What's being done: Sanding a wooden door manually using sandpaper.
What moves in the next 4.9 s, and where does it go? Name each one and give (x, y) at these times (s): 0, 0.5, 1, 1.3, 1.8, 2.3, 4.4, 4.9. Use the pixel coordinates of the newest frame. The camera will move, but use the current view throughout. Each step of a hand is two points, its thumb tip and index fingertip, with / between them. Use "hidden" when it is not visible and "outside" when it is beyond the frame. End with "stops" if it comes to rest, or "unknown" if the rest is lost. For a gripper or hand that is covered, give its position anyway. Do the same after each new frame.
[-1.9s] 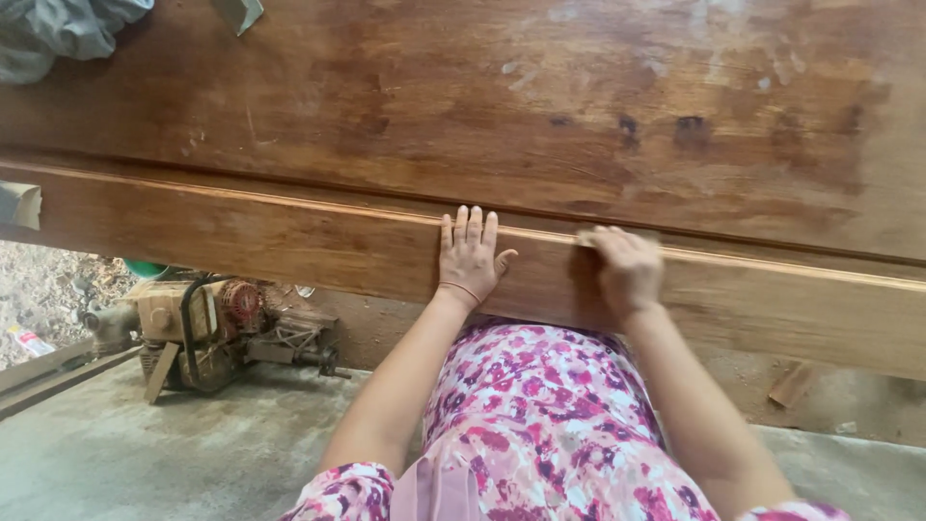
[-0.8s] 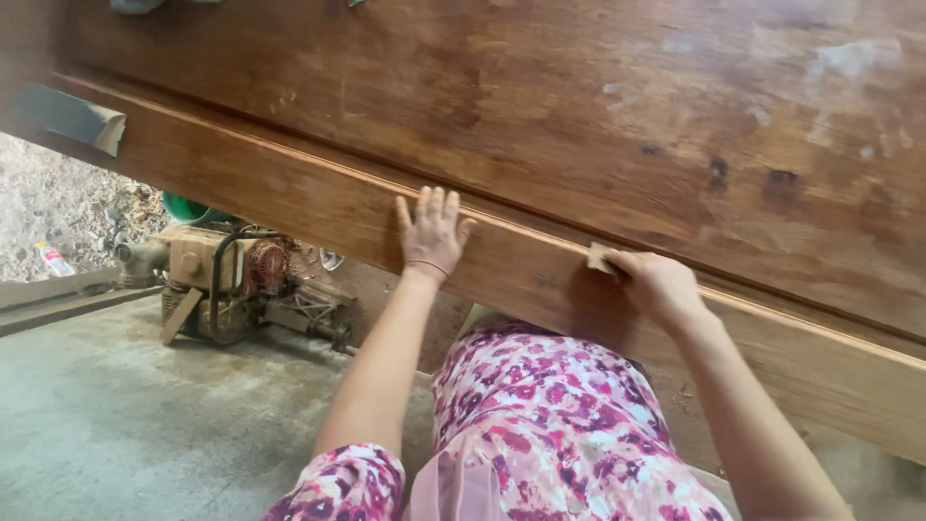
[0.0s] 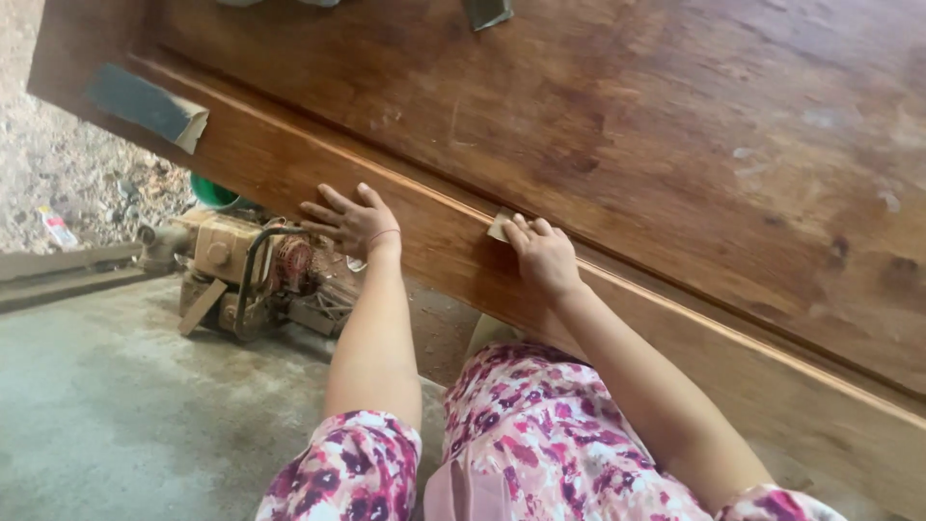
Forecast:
small folded sandpaper: (502, 227) (572, 251) (577, 251) (593, 277) (756, 442) outside hidden hidden
grey cloth rag: (268, 3) (268, 3) (268, 3) outside (394, 75) (624, 222) (635, 275) (752, 379)
left hand: (361, 185)/(316, 186) (353, 175)/(309, 176) (383, 159)/(307, 137) outside (390, 119)/(364, 91) (570, 313)/(605, 263) (661, 343)/(681, 308) (663, 427)/(707, 410)
right hand: (528, 247)/(515, 225) (589, 270)/(577, 249) (593, 273)/(583, 252) (601, 299)/(602, 278) (738, 437)/(742, 427) outside unknown

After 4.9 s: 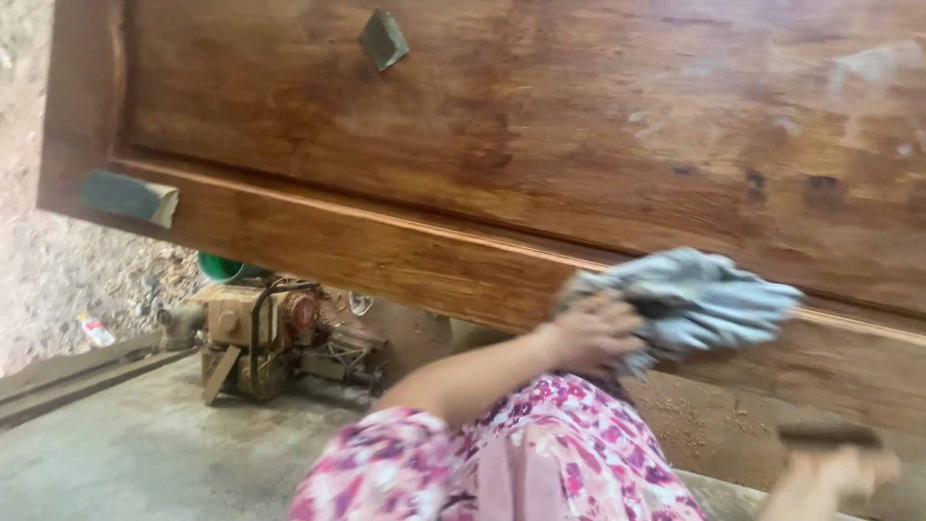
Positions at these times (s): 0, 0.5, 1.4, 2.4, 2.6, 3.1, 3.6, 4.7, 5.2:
small folded sandpaper: hidden hidden (380, 200) (461, 207) (581, 228) (378, 192) (652, 240) (488, 217) (533, 195)
grey cloth rag: (677, 304) (284, 226) (266, 81) (266, 41) (261, 68) stops
left hand: (606, 373)/(637, 345) (269, 249)/(260, 248) (330, 202)/(311, 174) (307, 96)/(293, 88) (321, 139)/(308, 117) (369, 208)/(366, 183) (396, 203)/(381, 182) (396, 227)/(349, 204) (394, 228)/(346, 204)

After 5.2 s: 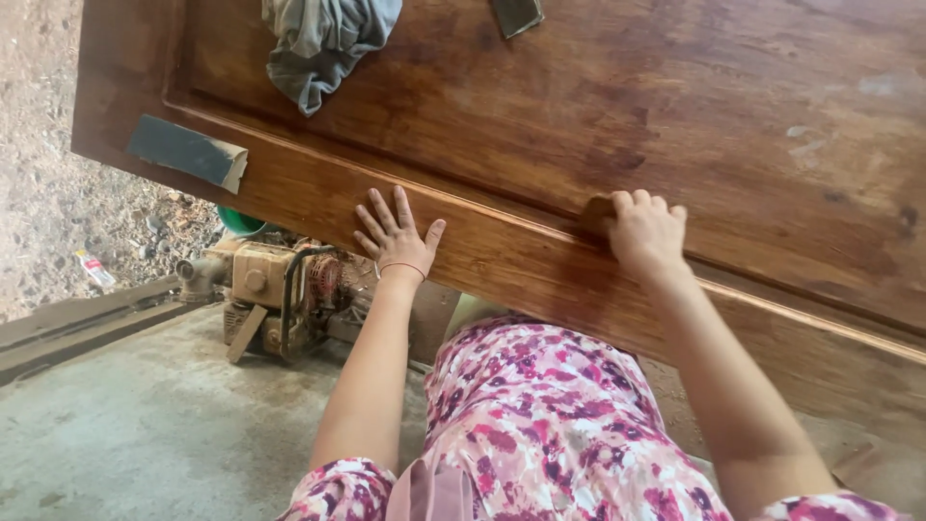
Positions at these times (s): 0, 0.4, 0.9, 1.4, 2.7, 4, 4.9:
small folded sandpaper: (600, 213) (671, 241) (516, 191) (594, 215) (581, 219) (749, 281) (797, 293)
left hand: (443, 220)/(395, 184) (440, 219)/(393, 184) (442, 218)/(395, 182) (442, 224)/(394, 184) (508, 236)/(500, 202) (562, 245)/(539, 212) (535, 236)/(520, 208)
right hand: (612, 222)/(621, 203) (658, 253)/(683, 237) (516, 197)/(531, 184) (589, 219)/(602, 212) (608, 221)/(592, 211) (786, 279)/(769, 273) (819, 292)/(817, 297)

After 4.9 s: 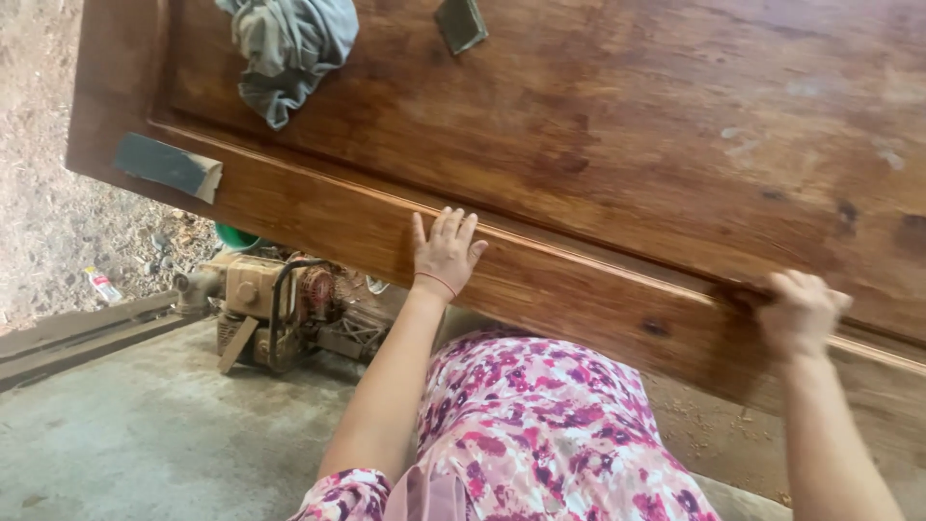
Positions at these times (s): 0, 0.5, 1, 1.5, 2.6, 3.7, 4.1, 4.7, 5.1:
small folded sandpaper: (751, 294) (556, 222) (505, 219) (306, 155) (514, 209) (578, 202) (374, 149) (440, 168) (344, 144)
grey cloth rag: (289, 43) (289, 43) outside outside stops
long blue-grey sandpaper strip: (168, 166) (168, 166) (168, 166) (150, 154) (137, 106) stops
left hand: (486, 242)/(473, 215) (372, 182)/(356, 158) (356, 48)/(352, 15) (268, 185)/(250, 154) (278, 194)/(250, 165) (223, 243)/(210, 251) (242, 186)/(237, 208) (221, 177)/(229, 201) (219, 175)/(223, 200)
right hand: (773, 292)/(770, 298) (548, 219)/(569, 224) (505, 223)/(513, 216) (324, 154)/(319, 154) (523, 210)/(515, 198) (579, 214)/(592, 204) (400, 149)/(389, 148) (438, 168)/(442, 160) (369, 138)/(361, 138)

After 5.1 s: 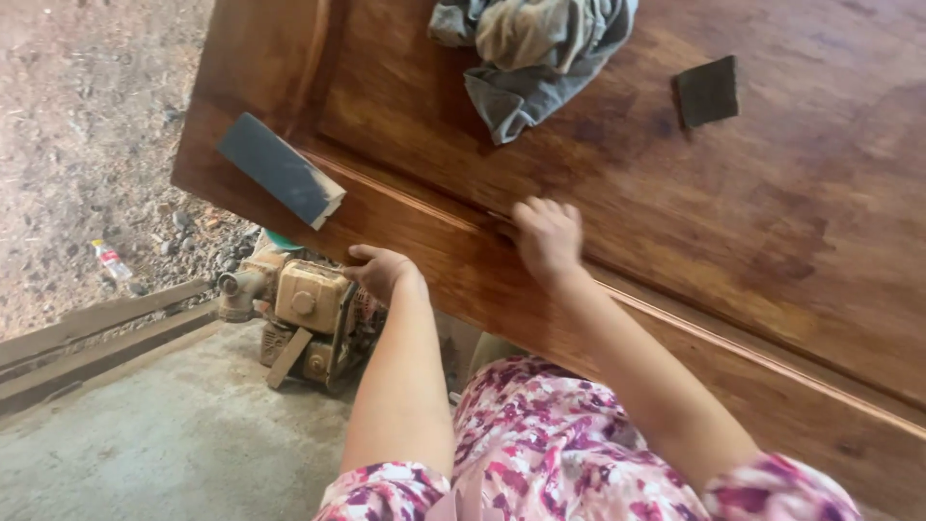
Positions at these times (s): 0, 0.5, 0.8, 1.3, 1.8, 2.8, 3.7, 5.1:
small folded sandpaper: (505, 226) (688, 301) (569, 254) (649, 308) (625, 295) (702, 317) (647, 300) (620, 288)
right hand: (536, 222)/(528, 223) (685, 299)/(707, 302) (579, 255)/(587, 251) (668, 329)/(657, 302) (645, 320)/(627, 293) (724, 331)/(708, 316) (675, 312)/(654, 291) (648, 299)/(623, 289)

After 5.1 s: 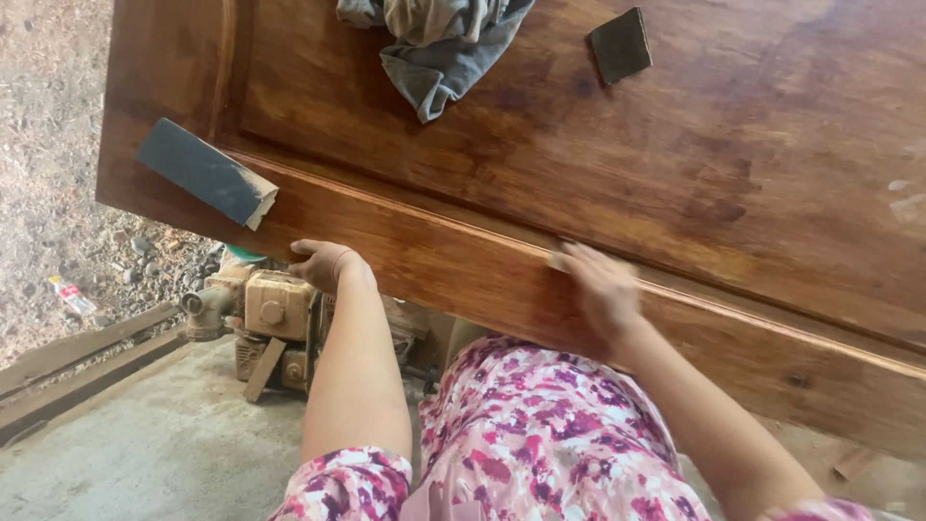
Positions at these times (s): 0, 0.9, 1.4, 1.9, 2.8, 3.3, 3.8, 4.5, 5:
small folded sandpaper: (563, 258) (575, 252) (530, 238) (702, 284) (565, 260) (447, 220) (558, 251) (521, 245) (358, 224)
left hand: (292, 245)/(295, 262) (291, 246)/(294, 267) (299, 245)/(301, 264) (295, 244)/(299, 261) (286, 239)/(284, 261) (281, 236)/(285, 259) (276, 236)/(277, 261) (303, 241)/(257, 264) (251, 232)/(227, 202)
right hand: (591, 264)/(566, 258) (611, 263)/(588, 244) (560, 248)/(542, 229) (740, 294)/(721, 279) (581, 273)/(566, 256) (488, 234)/(458, 210) (589, 267)/(559, 240) (551, 261)/(518, 237) (391, 233)/(356, 215)

